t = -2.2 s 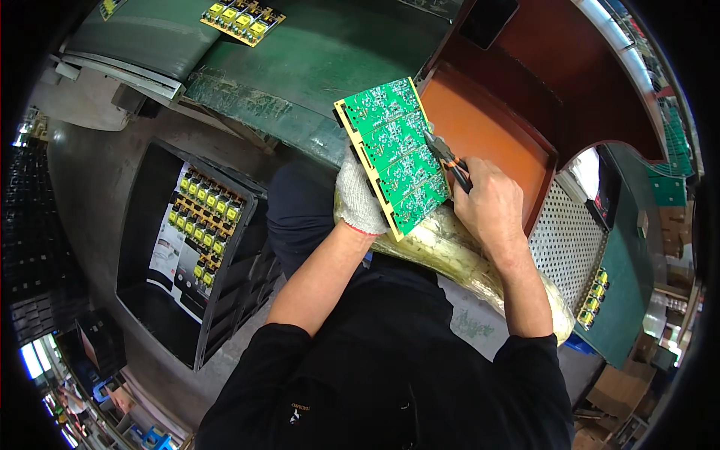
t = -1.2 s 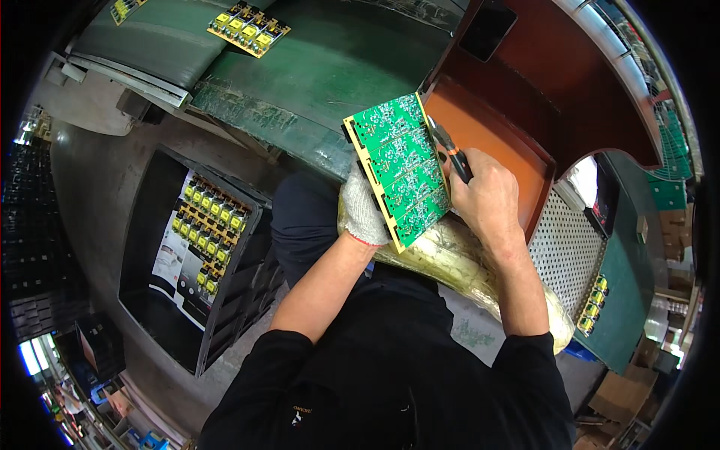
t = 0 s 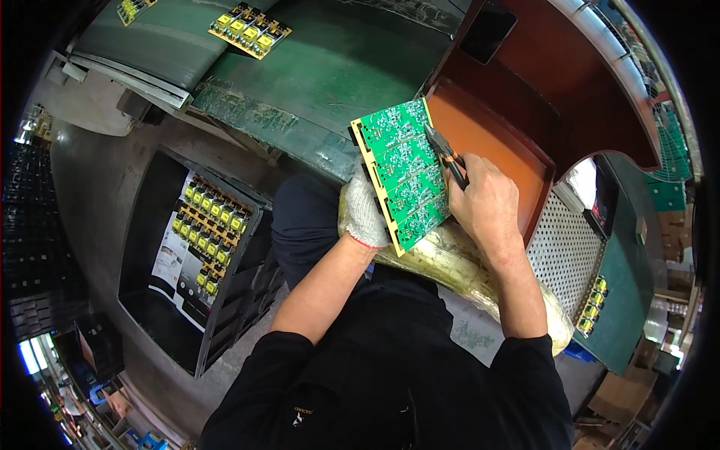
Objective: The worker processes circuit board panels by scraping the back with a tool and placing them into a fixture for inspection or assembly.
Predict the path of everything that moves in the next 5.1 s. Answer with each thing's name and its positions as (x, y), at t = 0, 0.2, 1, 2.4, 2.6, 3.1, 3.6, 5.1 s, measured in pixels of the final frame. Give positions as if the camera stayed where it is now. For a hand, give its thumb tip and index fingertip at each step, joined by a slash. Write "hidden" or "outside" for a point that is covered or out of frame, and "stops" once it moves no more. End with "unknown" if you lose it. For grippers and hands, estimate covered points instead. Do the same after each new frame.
black and orange cutting pliers: (447, 156) (449, 158) (468, 165) (451, 216) (451, 216) (455, 217) (449, 219) (430, 172)
circuit board panel with yellow transformers: (402, 174) (403, 174) (393, 166) (379, 152) stops
left hand: (359, 156)/(396, 139) (359, 157)/(395, 139) (356, 140)/(405, 126) (342, 139)/(385, 113) (340, 139)/(384, 112) unknown
right hand: (453, 172)/(463, 162) (452, 174)/(462, 166) (466, 182)/(474, 171) (458, 230)/(466, 213) (457, 230)/(464, 214) (459, 232)/(464, 221) (455, 233)/(457, 219) (443, 193)/(442, 179)

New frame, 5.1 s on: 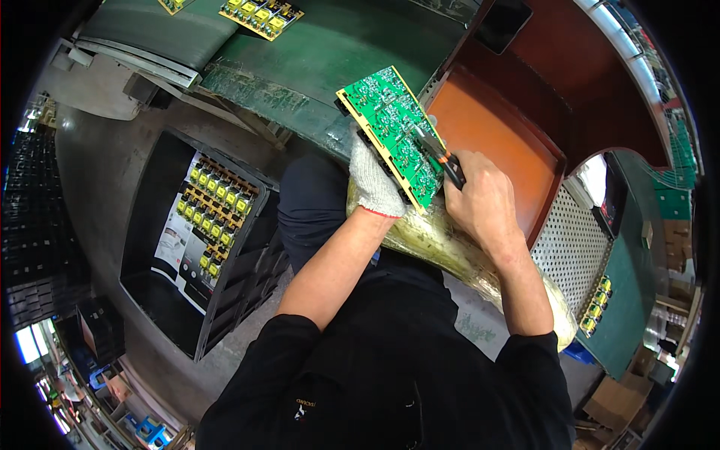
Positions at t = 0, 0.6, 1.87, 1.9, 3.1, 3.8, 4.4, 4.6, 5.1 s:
black and orange cutting pliers: (442, 156) (439, 154) (428, 128) (429, 129) (473, 132) (478, 127) (481, 126) (491, 119) (485, 124)
circuit board panel with yellow transformers: (395, 136) (394, 136) (394, 137) (394, 137) (161, 244) (203, 283) (222, 295) (183, 275) (183, 275)
circuit board panel with yellow transformers: (261, 15) (261, 15) (261, 15) (261, 15) (261, 15) (261, 15) (261, 15) (261, 15) (294, 18)
left hand: (361, 120)/(406, 99) (363, 119)/(403, 98) (359, 117)/(403, 102) (359, 117)/(403, 102) (150, 244)/(156, 236) (189, 279)/(193, 282) (207, 291)/(203, 292) (193, 169)/(200, 168) (280, 15)/(283, 15)
right hand: (455, 179)/(454, 165) (452, 175)/(451, 161) (444, 152)/(441, 135) (443, 150)/(442, 136) (465, 142)/(472, 135) (470, 140)/(480, 130) (463, 141)/(464, 134) (481, 132)/(470, 125) (477, 134)/(464, 127)

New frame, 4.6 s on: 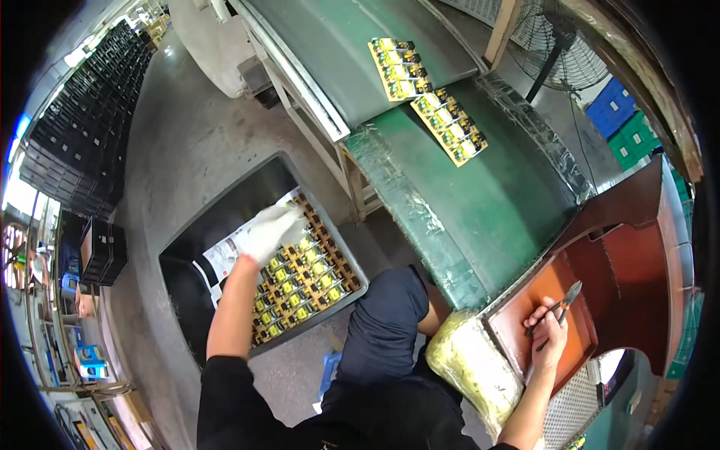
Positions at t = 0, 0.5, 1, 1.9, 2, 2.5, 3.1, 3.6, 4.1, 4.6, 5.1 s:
black and orange cutting pliers: (564, 304) (558, 307) (554, 295) (580, 436) hidden hidden hidden (571, 400) outside (576, 444) (571, 424)
circuit board panel with yellow transformers: (449, 126) (457, 132) (533, 247) (556, 430) (554, 435) (552, 429) (558, 441) outside stops
circuit board panel with yellow transformers: (399, 69) (399, 69) (399, 69) (399, 69) (399, 69) (415, 98) (487, 159) (566, 417) (566, 445) (562, 440) (564, 439)
left hand: (293, 218)/(298, 218) (438, 110)/(437, 109) (475, 193)/(487, 187) (427, 163)/(431, 164) (406, 137)/(406, 136) (393, 98)/(386, 103) (466, 143)/(474, 138) (546, 384)/(552, 365) (557, 343)/(549, 350) (516, 254)/(532, 274) (508, 259)/(528, 274)
right hand: (552, 313)/(546, 301) (549, 315)/(541, 303) (537, 296)/(530, 293) (568, 442)/(572, 433) (566, 447)/(573, 436) (576, 430)/(584, 432) (597, 403)/(602, 394) (557, 407)/(556, 391) (574, 447)/(572, 440) (574, 440)/(568, 437) (574, 425)/(579, 427)

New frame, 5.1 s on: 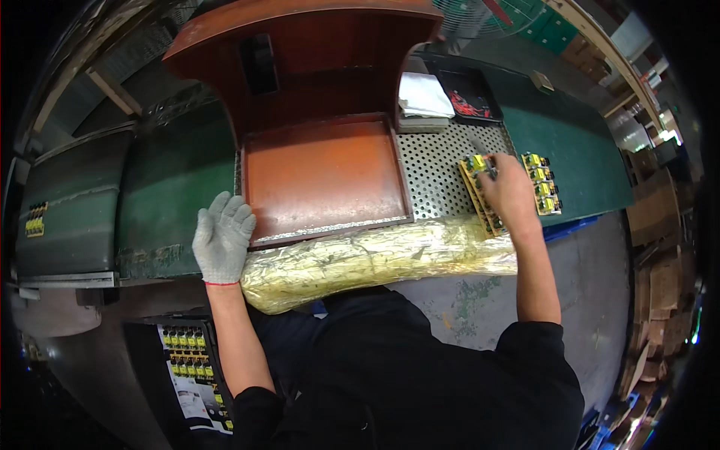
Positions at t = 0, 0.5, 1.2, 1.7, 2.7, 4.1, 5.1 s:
black and orange cutting pliers: (489, 174) (448, 176) (413, 108) (445, 102) (422, 107) (278, 195) (282, 185)
left hand: (200, 211)/(226, 193) (221, 214)/(240, 196) (272, 203)/(270, 188) (372, 164)/(357, 134) (320, 221)/(301, 215) (261, 237)/(252, 225) (258, 237)/(251, 228)
right hand: (485, 174)/(495, 167) (461, 180)/(459, 174) (398, 117)/(402, 115) (422, 106)/(424, 104) (402, 120)/(401, 115) (288, 207)/(286, 194) (293, 199)/(290, 191)

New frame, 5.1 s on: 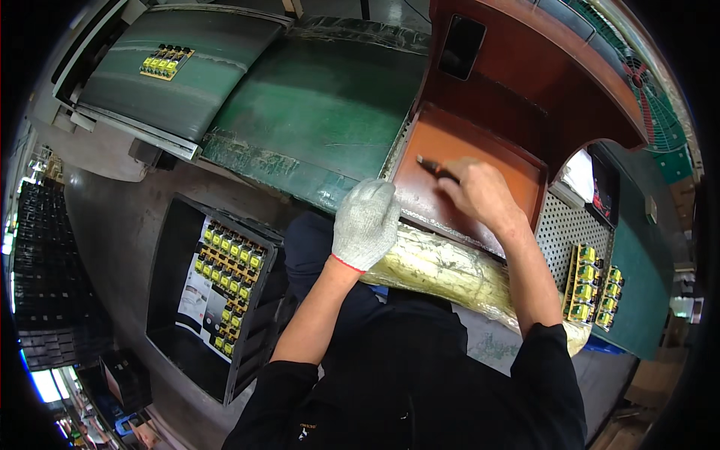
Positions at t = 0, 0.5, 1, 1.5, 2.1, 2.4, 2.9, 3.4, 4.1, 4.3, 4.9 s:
black and orange cutting pliers: (439, 170) (464, 198) (547, 161) (585, 173) (554, 173) (519, 175) (532, 174) (528, 174) (527, 172) (521, 167) (504, 159)
circuit board panel with yellow transformers: (165, 62) (165, 62) (165, 62) (165, 62) (165, 62) (165, 62) (165, 62) (193, 65) (208, 54) (210, 62) (390, 201)
left hand: (393, 203)/(392, 191) (397, 207)/(393, 192) (414, 213)/(403, 194) (520, 228)/(512, 198) (521, 265)/(512, 255) (387, 148)/(392, 138) (300, 112)/(310, 102) (184, 67)/(187, 76) (212, 52)/(206, 53) (216, 62)/(210, 61) (414, 165)/(425, 147)
right hand: (444, 189)/(441, 178) (467, 225)/(464, 212) (543, 175)/(541, 162) (586, 175)/(583, 166) (553, 176)/(549, 167) (516, 179)/(511, 182) (517, 180)/(516, 185) (521, 184)/(519, 190) (522, 185)/(516, 188) (517, 179)/(511, 183) (511, 163)/(490, 151)

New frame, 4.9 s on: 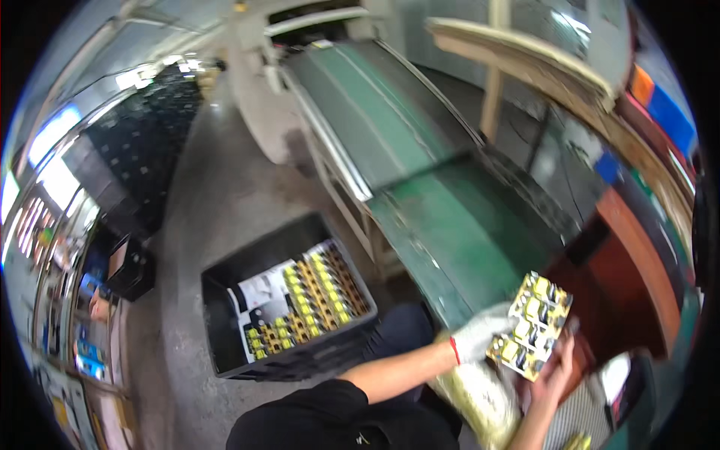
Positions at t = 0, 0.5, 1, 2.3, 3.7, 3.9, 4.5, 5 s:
black and orange cutting pliers: (568, 335) (574, 337) (554, 338) (504, 378) (504, 376) (504, 377) (511, 365) (506, 356)
circuit board panel with yellow transformers: (531, 326) (549, 354) (524, 337) (500, 326) stops
left hand: (513, 312)/(525, 302) (524, 324)/(534, 328) (488, 296)/(523, 315) (454, 293)/(500, 295) stops
right hand: (571, 339)/(562, 325) (556, 341)/(551, 331) (532, 348)/(535, 344) (507, 391)/(514, 381) (506, 390)/(514, 380) (505, 390)/(512, 385) (510, 377)/(516, 375) (508, 369)/(514, 368)

